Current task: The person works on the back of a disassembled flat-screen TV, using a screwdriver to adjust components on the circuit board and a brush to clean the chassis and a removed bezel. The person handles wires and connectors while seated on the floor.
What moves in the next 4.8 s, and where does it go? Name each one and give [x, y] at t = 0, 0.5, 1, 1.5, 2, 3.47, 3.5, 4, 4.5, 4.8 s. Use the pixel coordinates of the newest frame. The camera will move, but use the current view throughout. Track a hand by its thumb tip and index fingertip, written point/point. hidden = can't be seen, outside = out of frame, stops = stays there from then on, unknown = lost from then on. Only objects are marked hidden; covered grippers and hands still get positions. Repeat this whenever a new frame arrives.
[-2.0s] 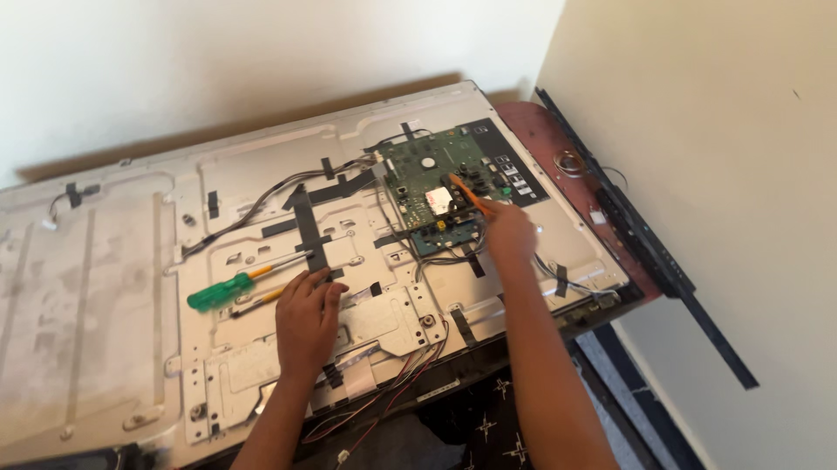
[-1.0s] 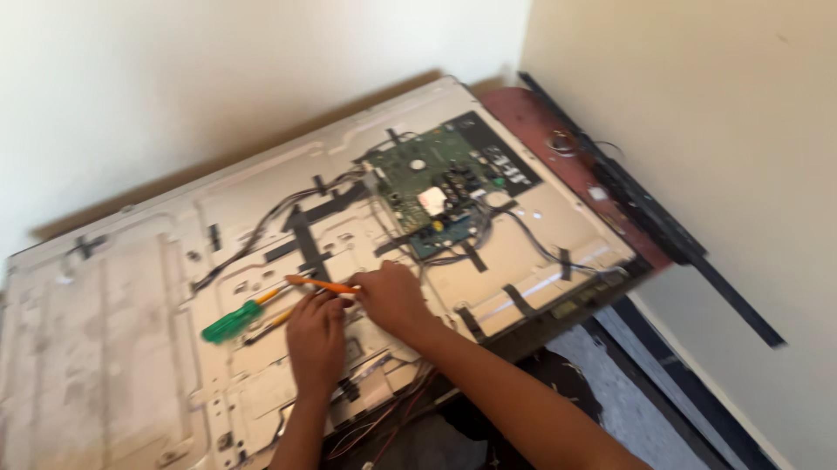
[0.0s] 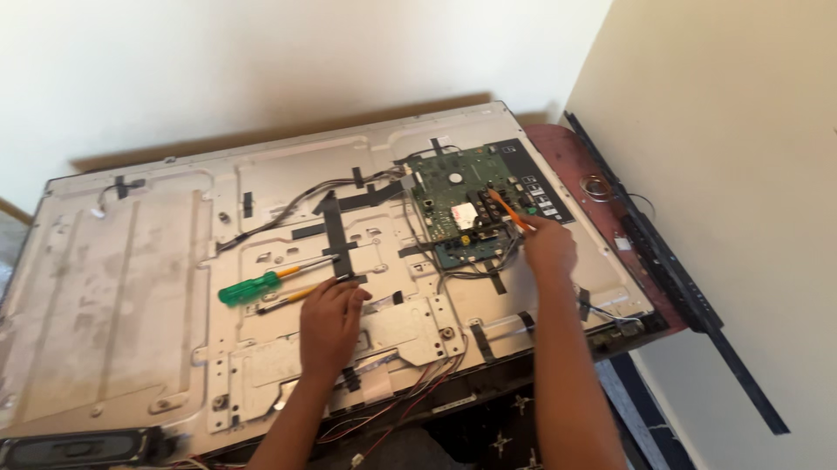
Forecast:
orange toothbrush: [510, 211] [519, 217] [532, 216] [530, 218] [529, 211] [538, 228] [537, 229] [542, 215] [536, 203] [517, 196]
right hand: [527, 232]/[524, 216] [536, 236]/[532, 220] [549, 234]/[547, 219] [544, 234]/[542, 218] [542, 231]/[540, 216] [563, 254]/[552, 236] [563, 256]/[553, 238] [556, 233]/[558, 221] [542, 224]/[546, 206] [528, 219]/[525, 199]

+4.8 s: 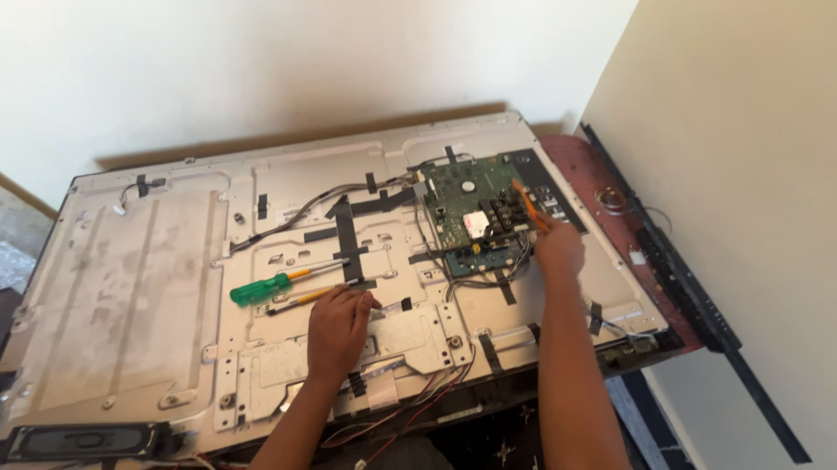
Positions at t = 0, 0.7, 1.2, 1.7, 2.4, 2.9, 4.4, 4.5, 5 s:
orange toothbrush: [531, 210] [550, 217] [534, 215] [466, 217] [489, 203] [457, 210] [462, 191] [450, 188] [453, 187]
right hand: [542, 233]/[539, 213] [562, 242]/[562, 223] [545, 236]/[543, 218] [491, 231]/[481, 218] [507, 229]/[501, 211] [482, 237]/[473, 222] [477, 217]/[470, 198] [472, 211]/[459, 191] [470, 213]/[460, 190]

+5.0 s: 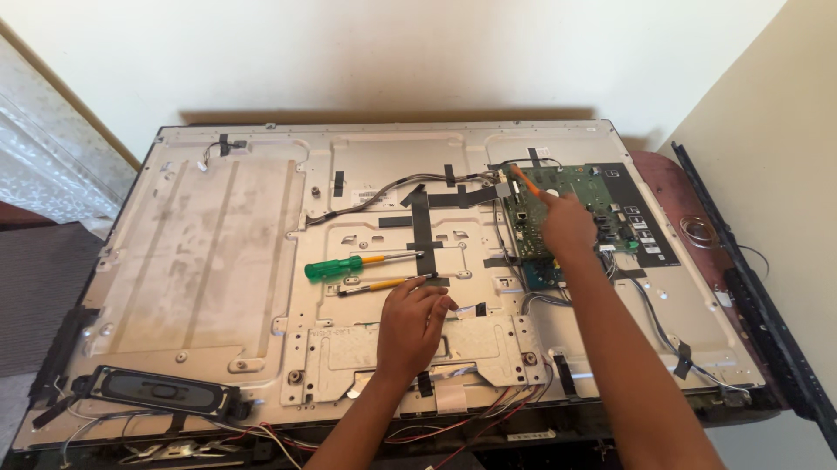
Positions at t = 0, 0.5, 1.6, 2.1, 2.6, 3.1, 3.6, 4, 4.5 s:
orange toothbrush: [534, 189] [544, 212] [567, 224] [537, 183] [548, 191] [573, 211] [609, 192] [612, 183] [630, 193]
right hand: [548, 218]/[540, 193] [570, 244]/[554, 216] [601, 244]/[580, 228] [561, 206]/[543, 188] [577, 214]/[562, 198] [608, 235]/[588, 215] [636, 220]/[619, 198] [630, 208]/[618, 185] [652, 215]/[639, 193]

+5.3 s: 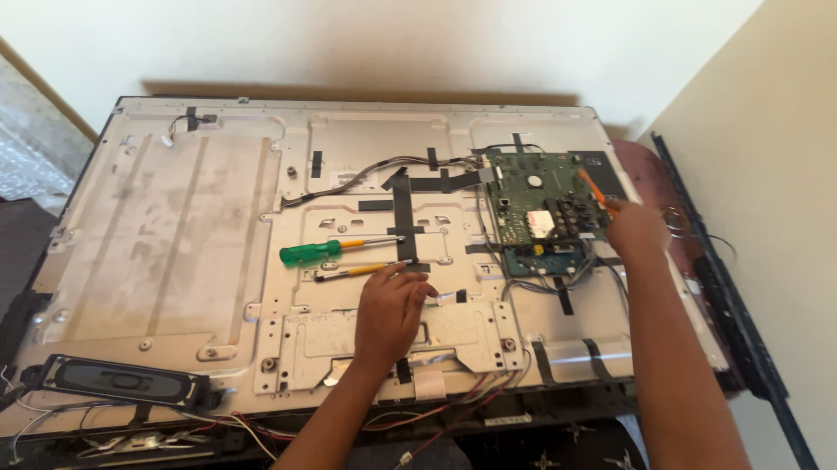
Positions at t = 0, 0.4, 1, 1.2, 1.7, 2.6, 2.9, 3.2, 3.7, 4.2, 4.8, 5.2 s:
orange toothbrush: [599, 196] [611, 248] [615, 254] [607, 239] [596, 240] [616, 266] [615, 274] [592, 273] [611, 274] [574, 271] [574, 255] [572, 260]
right hand: [618, 222]/[606, 200] [622, 279]/[622, 254] [626, 288]/[629, 262] [612, 269]/[617, 246] [603, 270]/[606, 244] [642, 291]/[638, 272] [643, 297]/[635, 277] [625, 296]/[618, 275] [642, 301]/[637, 278] [613, 290]/[606, 271] [603, 272]/[596, 253] [609, 280]/[598, 259]

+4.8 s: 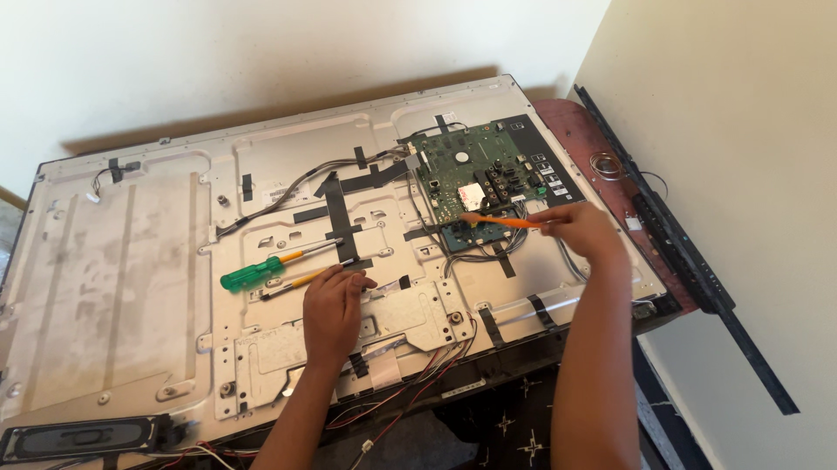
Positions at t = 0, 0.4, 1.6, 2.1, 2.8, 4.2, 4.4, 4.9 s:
orange toothbrush: [511, 222] [512, 227] [521, 219] [529, 230] [536, 224] [555, 223] [529, 216] [519, 203]
right hand: [540, 233]/[531, 216] [548, 239]/[535, 222] [552, 231]/[545, 217] [559, 244]/[550, 226] [570, 233]/[560, 222] [581, 235]/[573, 221] [562, 229]/[555, 214] [539, 218]/[538, 205]

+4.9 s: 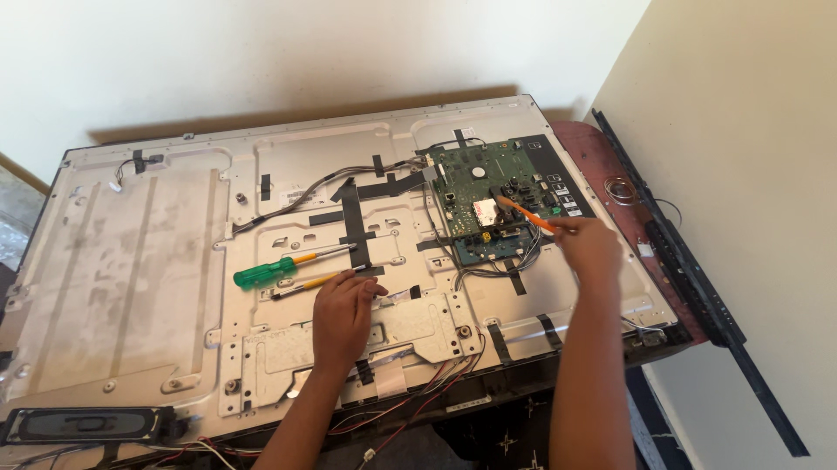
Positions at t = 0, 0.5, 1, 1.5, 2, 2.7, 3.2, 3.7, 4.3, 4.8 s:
orange toothbrush: [535, 219] [526, 217] [531, 202] [538, 211] [531, 210] [543, 211] [536, 219] [543, 217] stops

